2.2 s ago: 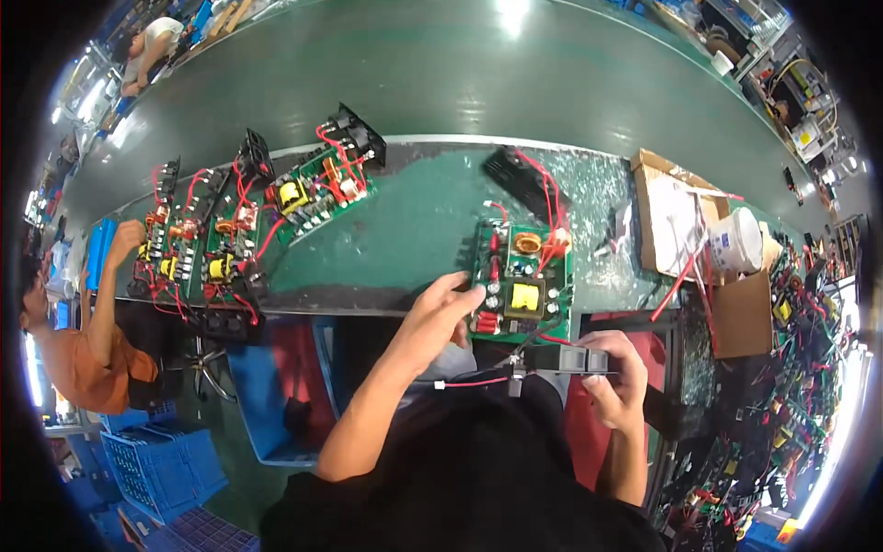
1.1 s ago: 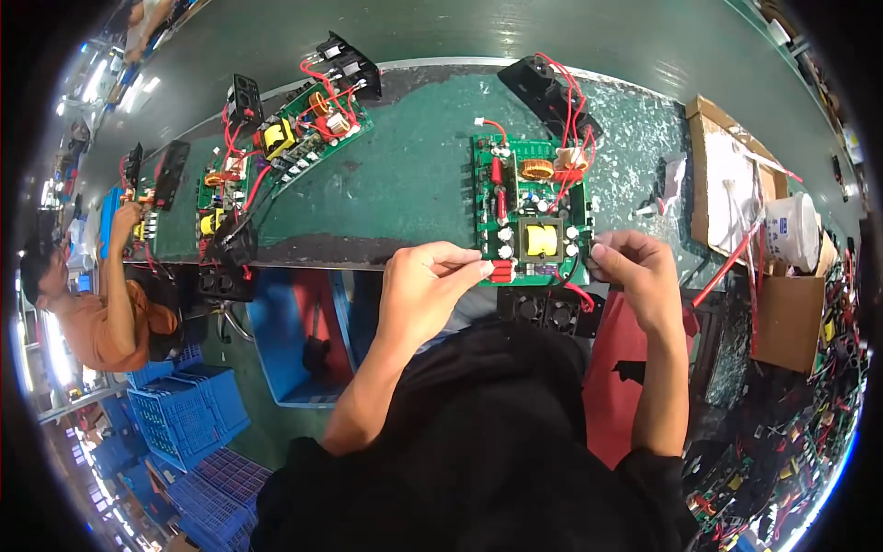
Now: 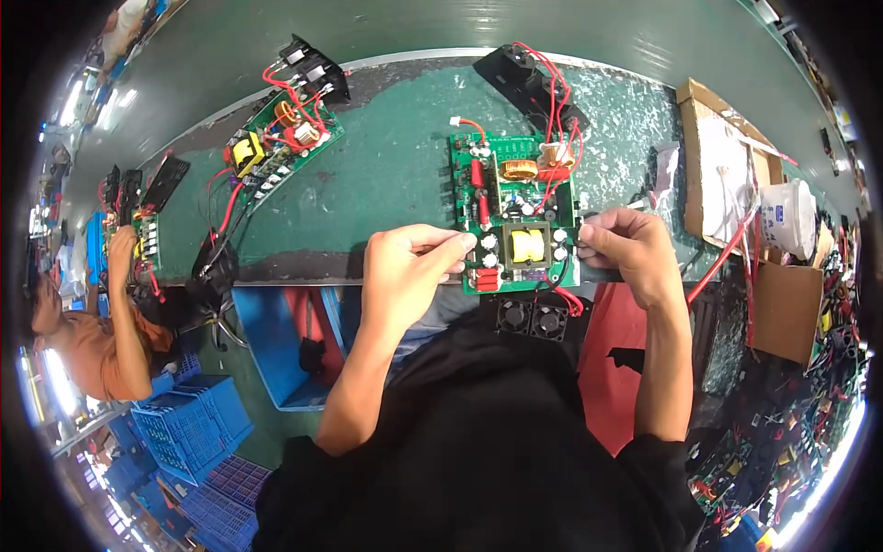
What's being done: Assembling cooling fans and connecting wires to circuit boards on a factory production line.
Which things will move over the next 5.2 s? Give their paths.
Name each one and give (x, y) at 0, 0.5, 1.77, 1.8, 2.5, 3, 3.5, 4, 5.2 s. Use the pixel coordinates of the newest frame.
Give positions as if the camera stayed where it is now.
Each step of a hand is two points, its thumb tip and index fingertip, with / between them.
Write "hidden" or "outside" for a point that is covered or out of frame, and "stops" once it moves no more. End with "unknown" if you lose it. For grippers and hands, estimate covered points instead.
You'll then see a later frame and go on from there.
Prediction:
red-handled brush: (724, 251) (724, 251) (724, 251) (724, 251) (724, 251) (724, 251) (762, 256) (763, 224) (664, 280)
left hand: (469, 236)/(467, 238) (465, 221)/(465, 224) (465, 219)/(461, 220) (464, 219)/(461, 221) (461, 242)/(461, 229) (456, 269)/(448, 246) (448, 282)/(450, 277) (455, 289)/(452, 287) (451, 287)/(441, 299)
right hand: (588, 225)/(589, 230) (586, 217)/(589, 214) (579, 215)/(581, 217) (581, 217)/(582, 218) (578, 252)/(585, 228) (630, 262)/(643, 257) (761, 304)/(767, 295) (780, 239)/(781, 236) (676, 293)/(682, 288)

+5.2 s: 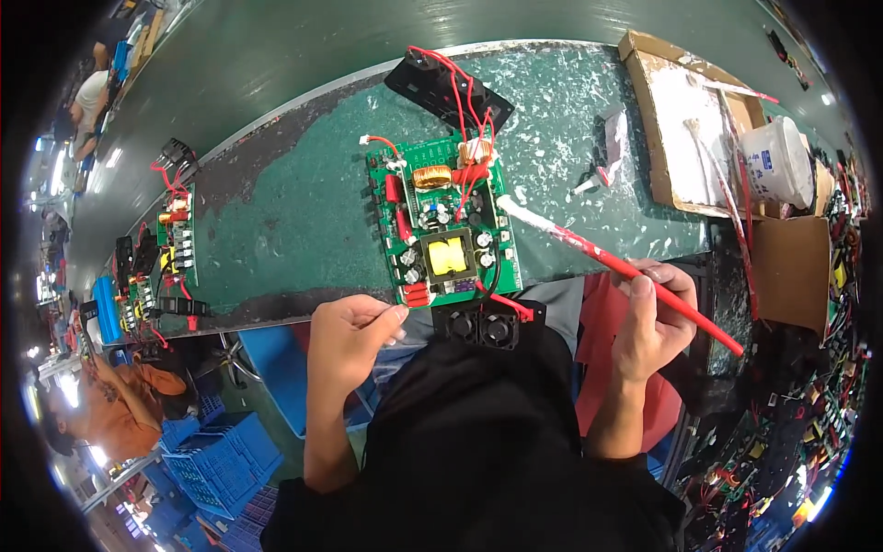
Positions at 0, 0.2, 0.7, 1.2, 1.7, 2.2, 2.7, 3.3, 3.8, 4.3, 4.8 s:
red-handled brush: (624, 268) (628, 262) (629, 277) (631, 284) (627, 295) (632, 307) (748, 255) (468, 325) (398, 334) (385, 316) (341, 329)
left hand: (404, 308)/(399, 320) (404, 309)/(399, 319) (403, 309)/(399, 321) (402, 308)/(398, 320) (402, 308)/(397, 318) (403, 309)/(398, 319) (406, 308)/(402, 320) (432, 316)/(430, 310) (438, 315)/(441, 309) stops
right hand: (646, 278)/(654, 270) (650, 274)/(658, 268) (651, 285)/(664, 281) (648, 295)/(663, 289) (643, 306)/(661, 304) (647, 317)/(664, 315) (745, 254)/(757, 249) (537, 351)/(604, 304) (458, 353)/(501, 320) (442, 319)/(490, 298) (392, 327)/(441, 296)

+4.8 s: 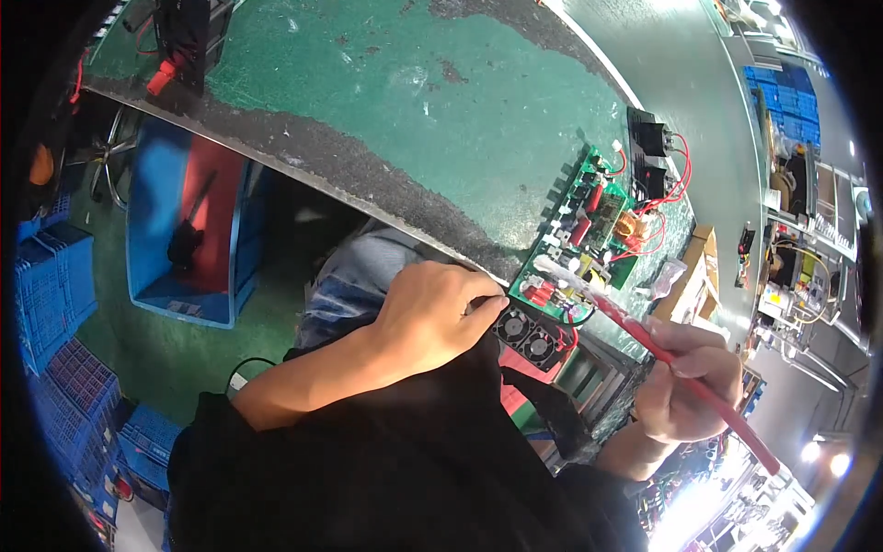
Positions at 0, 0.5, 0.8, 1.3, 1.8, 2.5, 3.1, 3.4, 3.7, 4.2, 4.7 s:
red-handled brush: (665, 355) (679, 351) (685, 341) (688, 335) (747, 361) (669, 332) stops
left hand: (503, 302)/(497, 294) (505, 304)/(499, 296) (504, 305)/(497, 297) (501, 306)/(495, 298) (481, 306)/(473, 294) (474, 298)/(477, 274) (513, 321)/(517, 310) (525, 298)/(522, 302) (528, 322)/(526, 303) (514, 316)/(506, 302) (532, 361)/(549, 325)
right hand: (667, 363)/(691, 360) (674, 360)/(701, 353) (677, 353)/(707, 351) (686, 346)/(713, 345) (752, 390)/(759, 394) (622, 365)/(634, 355) (531, 325)/(550, 319) (532, 324)/(537, 319) (543, 330)/(544, 327) (587, 363)/(579, 348) (559, 371)/(543, 366)

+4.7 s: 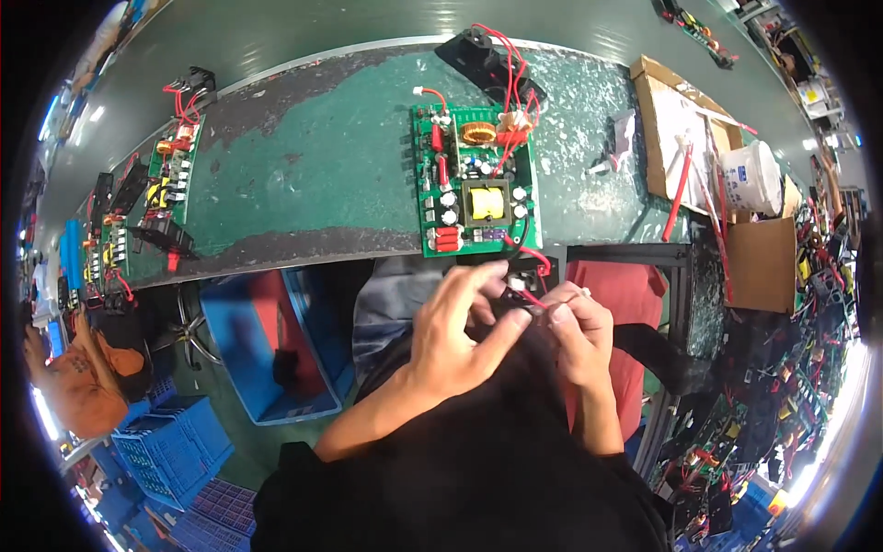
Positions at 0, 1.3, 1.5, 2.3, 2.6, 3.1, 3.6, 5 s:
left hand: (512, 308)/(501, 266) (504, 291)/(507, 276) (499, 281)/(501, 278) (467, 263)/(487, 267) (471, 269)/(487, 273) (459, 292)/(474, 295) (466, 298)/(482, 289) (453, 281)/(467, 284)
right hand: (558, 304)/(542, 308) (508, 301)/(515, 296) (514, 287)/(515, 271) (514, 246)/(505, 233) (514, 250)/(505, 237) (517, 257)/(506, 232) (483, 311)/(480, 294) (516, 261)/(498, 238)

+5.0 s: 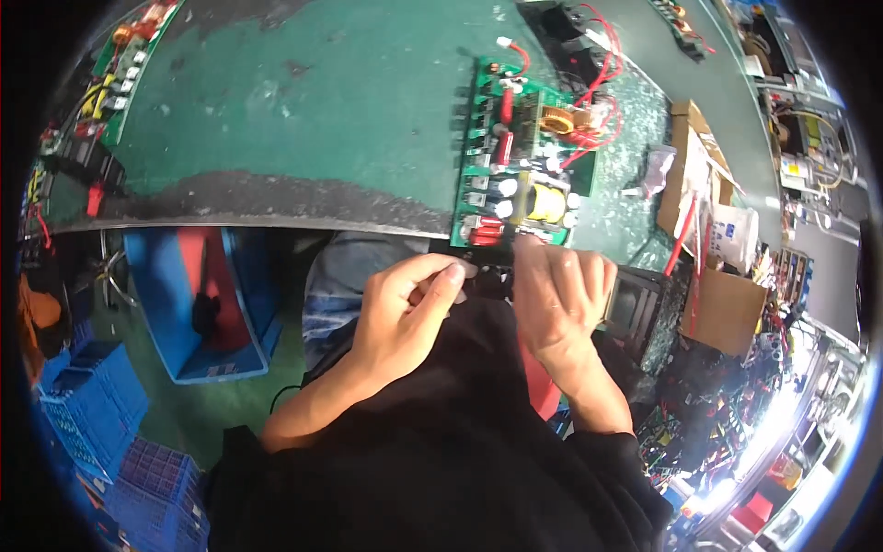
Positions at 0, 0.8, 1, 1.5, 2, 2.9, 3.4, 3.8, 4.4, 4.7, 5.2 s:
green circuit board with wired fan and socket panels: (528, 163) (528, 163) (528, 163) (528, 163) (528, 163) (528, 163) (528, 163) (528, 163) (528, 163) (424, 142) (206, 117)
white glue tube: (655, 171) (633, 257) (607, 324) (638, 301) (554, 329) (536, 318) (533, 319) (691, 281) (663, 193) stops
left hand: (460, 270)/(467, 272) (529, 322)/(523, 294) (559, 321)/(545, 293) (518, 263)/(516, 249) (493, 263)/(492, 255) (492, 267)/(494, 264) (491, 268)/(494, 264) (488, 261)/(479, 245) (435, 227)/(442, 234) (341, 221)/(387, 209) (183, 214)/(183, 216)
right hand: (533, 262)/(528, 236) (626, 243)/(625, 233) (591, 304)/(618, 267) (619, 273)/(626, 254) (559, 285)/(569, 269) (548, 274)/(560, 254) (549, 275)/(561, 256) (679, 256)/(682, 247) (593, 187)/(580, 166) (521, 160)/(513, 132) (279, 125)/(295, 86)

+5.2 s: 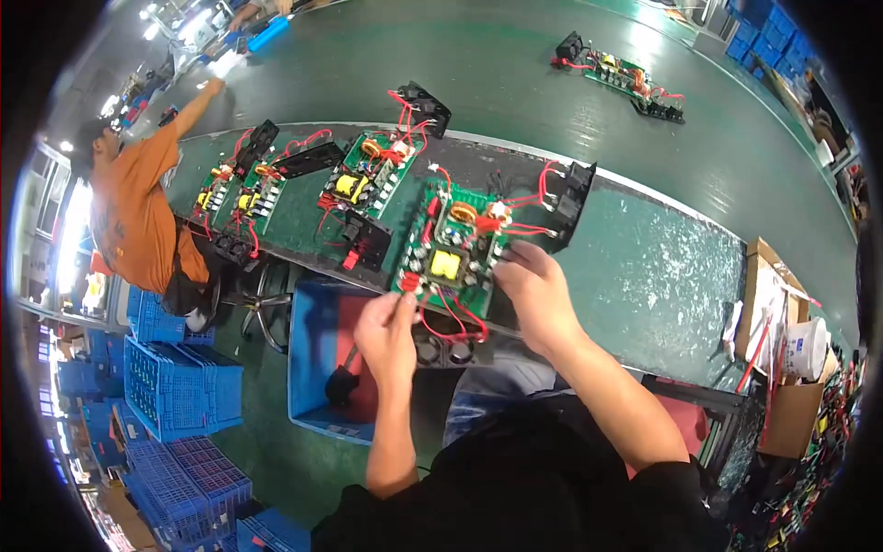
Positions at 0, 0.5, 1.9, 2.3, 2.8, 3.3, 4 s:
green circuit board with wired fan and socket panels: (453, 246) (420, 230) stops
green circuit board with wired fan and socket panels: (617, 73) (617, 73) (628, 278) (584, 262) (580, 288) (588, 303) (584, 308)
left hand: (410, 298)/(406, 299) (372, 347)/(368, 347) (590, 270)/(569, 256) (604, 380)/(589, 389) (564, 304)/(560, 300) (564, 329)/(560, 326) (565, 312)/(558, 312)
right hand: (499, 266)/(503, 242) (576, 124)/(577, 124) (705, 343)/(715, 335) (671, 240)/(692, 200) (635, 367)/(647, 348) (651, 331)/(650, 333) (654, 320)/(655, 321)

